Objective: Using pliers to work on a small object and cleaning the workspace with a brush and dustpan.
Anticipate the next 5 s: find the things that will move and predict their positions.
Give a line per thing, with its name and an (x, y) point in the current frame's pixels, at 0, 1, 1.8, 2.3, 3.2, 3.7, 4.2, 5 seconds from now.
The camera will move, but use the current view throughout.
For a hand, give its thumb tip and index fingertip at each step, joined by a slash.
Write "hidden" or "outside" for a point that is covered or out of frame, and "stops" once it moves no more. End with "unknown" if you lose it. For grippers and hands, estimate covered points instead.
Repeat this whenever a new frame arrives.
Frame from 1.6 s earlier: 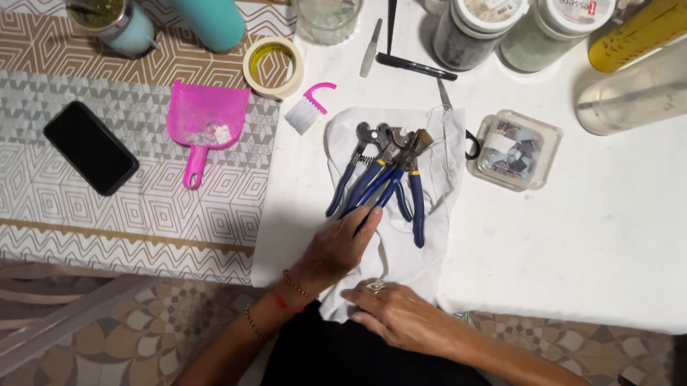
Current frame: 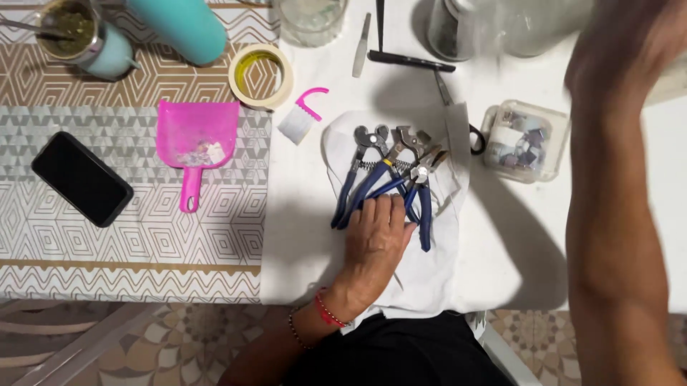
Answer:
blue-handled pliers with brown jaw tips: (413, 180) (415, 199) (419, 200) (429, 211) (407, 182) stops
clear plastic spray bottle: hidden (497, 244) (469, 247) (474, 257) (468, 243) (465, 244) (440, 220) (475, 244)
left hand: (414, 223)/(397, 198) (394, 254)/(397, 237) (408, 253)/(408, 241) (416, 252)/(434, 255) (417, 248)/(397, 225) (359, 213)/(357, 203) (340, 238)/(350, 231) (334, 234)/(344, 231)

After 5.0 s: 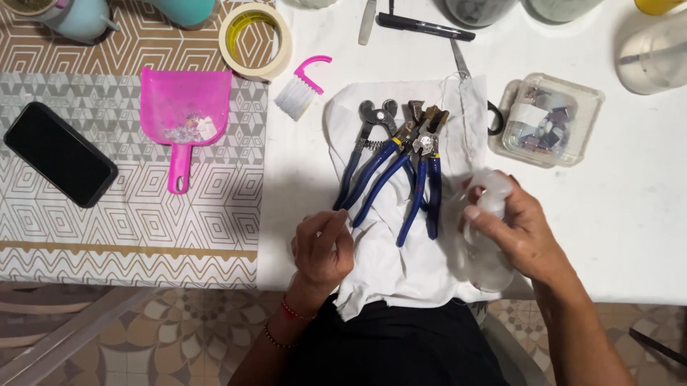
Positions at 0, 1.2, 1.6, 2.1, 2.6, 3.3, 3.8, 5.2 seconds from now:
blue-handled pliers with brown jaw tips: (413, 163) (414, 165) (410, 157) (399, 150) (388, 127) (387, 128) (405, 131) (417, 136)
clear plastic spray bottle: (487, 232) (638, 206) (630, 195) stops
left hand: (333, 218)/(344, 215) (416, 223)/(409, 219) (394, 200)/(392, 200) (399, 197)/(398, 199) (379, 190)/(387, 190) (397, 179)/(395, 170) (396, 189)/(405, 180) (396, 186)/(407, 182)
right hand: (469, 213)/(469, 195) (644, 183)/outside (604, 227)/(653, 259) (468, 127)/(494, 87) (472, 114)/(477, 116) (448, 152)/(446, 132) (423, 152)/(424, 149) (430, 148)/(441, 152)

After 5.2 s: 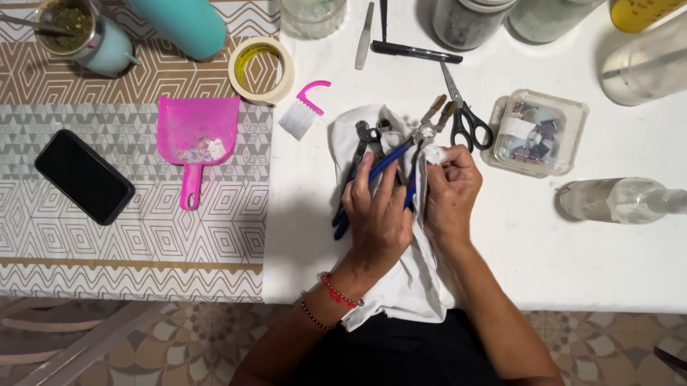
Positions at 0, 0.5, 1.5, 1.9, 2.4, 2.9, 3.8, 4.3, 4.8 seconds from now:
blue-handled pliers with brown jaw tips: (411, 150) (407, 151) (428, 175) (424, 193) (407, 163) (423, 166) (408, 167) (416, 172) (416, 174)
left hand: (393, 197)/(403, 193) (396, 192)/(401, 189) (422, 240)/(417, 216) (407, 262)/(407, 248) (411, 209)/(412, 202) (423, 209)/(421, 199) (380, 207)/(404, 178) (406, 206)/(420, 183) (419, 178)/(411, 162)
right hand: (425, 161)/(436, 165) (423, 171)/(436, 174) (459, 127)/(445, 133) (463, 124)/(446, 132) (423, 143)/(428, 146) (434, 144)/(434, 153) (460, 137)/(445, 145) (444, 137)/(432, 147) (440, 138)/(434, 140)

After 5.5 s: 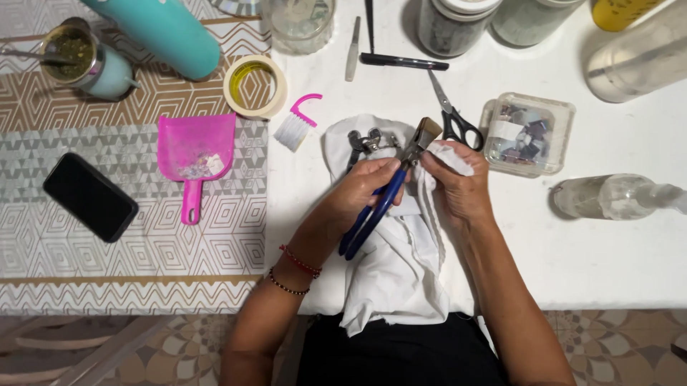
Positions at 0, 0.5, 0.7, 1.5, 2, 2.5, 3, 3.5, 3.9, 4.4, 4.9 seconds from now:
left hand: (401, 161)/(406, 183) (391, 160)/(401, 174) (399, 166)/(401, 182) (402, 168)/(406, 192) (391, 164)/(394, 182) (402, 165)/(403, 187) (405, 173)/(408, 167) (406, 174)/(408, 170) (402, 173)/(405, 183) (404, 173)/(408, 194) (405, 173)/(410, 190)
right hand: (421, 155)/(431, 148) (423, 155)/(435, 147) (411, 165)/(429, 153) (423, 164)/(440, 146) (435, 176)/(423, 161) (426, 162)/(426, 153) (423, 164)/(428, 162) (424, 164)/(430, 166) (423, 168)/(429, 167) (421, 169)/(425, 169) (420, 171)/(424, 175)

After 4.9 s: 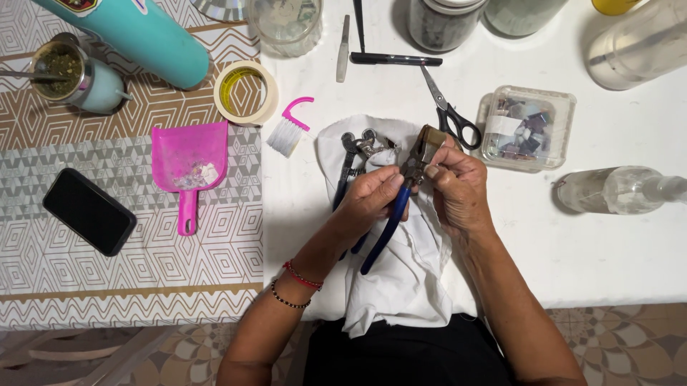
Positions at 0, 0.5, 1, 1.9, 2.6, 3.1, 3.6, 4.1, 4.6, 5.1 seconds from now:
blue-handled pliers with brown jaw tips: (403, 187) (396, 180) (401, 181) (405, 182) (405, 185) (395, 187) (367, 172) (388, 185) (363, 174) (353, 183)
left hand: (401, 174)/(408, 190) (395, 166)/(408, 185) (396, 170)/(405, 178) (405, 176)/(407, 181) (402, 175)/(410, 194) (391, 174)/(403, 190) (371, 162)/(387, 177) (399, 190)/(388, 195) (354, 178)/(357, 192) (347, 179)/(349, 197)
right hand: (416, 171)/(421, 175) (424, 170)/(426, 169) (425, 165)/(425, 157) (428, 164)/(431, 164) (422, 163)/(424, 160) (446, 162)/(442, 174) (412, 167)/(437, 133) (476, 131)/(454, 129) (455, 151)/(444, 138) (402, 168)/(403, 146)

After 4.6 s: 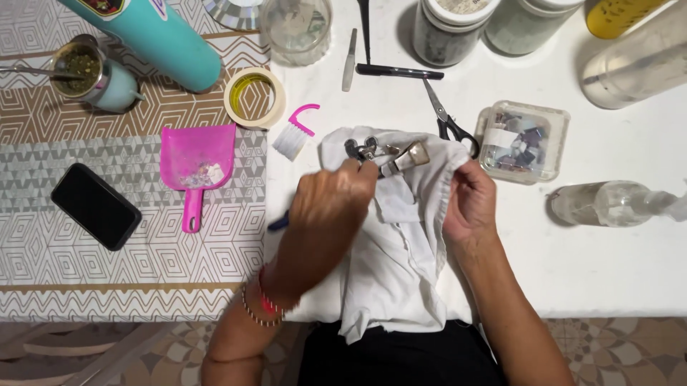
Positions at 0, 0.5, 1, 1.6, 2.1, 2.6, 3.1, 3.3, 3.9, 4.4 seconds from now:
blue-handled pliers with brown jaw tips: (363, 179) (353, 188) (354, 184) (346, 182) (344, 185) (354, 187) (356, 190) (362, 192) (358, 184) (358, 178)
left hand: (354, 183)/(357, 196) (348, 184)/(348, 201) (352, 180)/(353, 188) (354, 184)/(371, 166) (361, 172)/(368, 161) (366, 178)/(372, 163) (368, 178)/(371, 164) (374, 183)/(376, 168) (371, 171)/(371, 159) (376, 174)/(384, 162)
right hand: (453, 162)/(442, 149) (401, 176)/(402, 154) (404, 170)/(403, 158) (412, 161)/(406, 160) (391, 173)/(401, 160) (417, 158)/(414, 159) (400, 175)/(407, 161) (413, 175)/(416, 171) (413, 164)/(412, 159) (420, 157)/(414, 154)

